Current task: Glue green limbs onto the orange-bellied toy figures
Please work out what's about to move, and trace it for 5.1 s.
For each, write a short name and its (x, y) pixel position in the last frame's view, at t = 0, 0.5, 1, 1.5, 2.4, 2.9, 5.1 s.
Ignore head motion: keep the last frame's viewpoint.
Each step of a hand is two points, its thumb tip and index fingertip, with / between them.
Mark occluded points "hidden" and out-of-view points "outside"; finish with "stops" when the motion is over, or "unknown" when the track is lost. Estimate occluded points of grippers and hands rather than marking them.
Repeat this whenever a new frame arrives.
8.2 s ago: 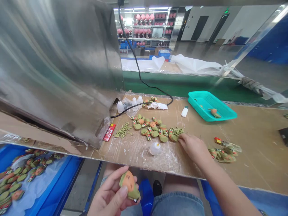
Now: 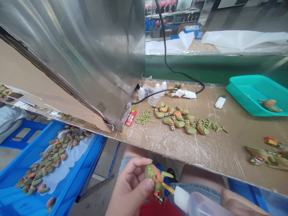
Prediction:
green toy figure with orange belly: (155, 181) (156, 182) (148, 168) (135, 162) (130, 165) (136, 168) (173, 179)
translucent glue bottle with yellow tip: hidden hidden (207, 173) (184, 134) stops
small green toy limb: (167, 175) (169, 175) (156, 161) (138, 154) (132, 157) (138, 160) hidden
small green toy limb: hidden hidden hidden hidden hidden (143, 155) (182, 171)
left hand: (153, 179)/(150, 163) (155, 181)/(151, 164) (146, 166)/(142, 155) (129, 157)/(128, 150) (121, 160)/(122, 154) (127, 167)/(127, 156) (182, 176)/(171, 167)

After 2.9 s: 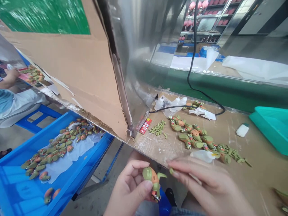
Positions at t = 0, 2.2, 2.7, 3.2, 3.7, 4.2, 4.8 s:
green toy figure with orange belly: (153, 182) (191, 205) (246, 190) (267, 193) stops
translucent glue bottle with yellow tip: (204, 156) (204, 156) (207, 157) (193, 154) stops
clear lighter with red and yellow top: outside outside outside outside (258, 180) (219, 172) (211, 155)
small green toy limb: (171, 171) (211, 200) hidden hidden hidden hidden hidden
left hand: (152, 179)/(149, 166) (213, 207)/(195, 192) (212, 171)/(205, 150) (192, 157)/(194, 147) (194, 159)/(196, 147) (195, 159)/(195, 147) (196, 160)/(198, 150)
right hand: (176, 166)/(168, 166) (217, 206)/(213, 212) (255, 191)/(253, 178) outside (265, 157)/(257, 148) (215, 170)/(216, 157) (216, 148)/(207, 144)

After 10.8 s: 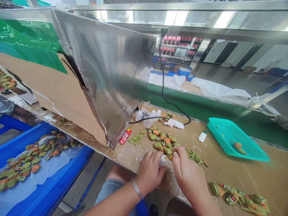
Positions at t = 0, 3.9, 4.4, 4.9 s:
translucent glue bottle with yellow tip: (163, 161) (163, 210) (163, 212) (165, 197)
clear lighter with red and yellow top: (171, 157) (239, 165) stops
left hand: (165, 165)/(165, 157) outside/(169, 199) outside/(169, 201) (162, 211)/(163, 187)

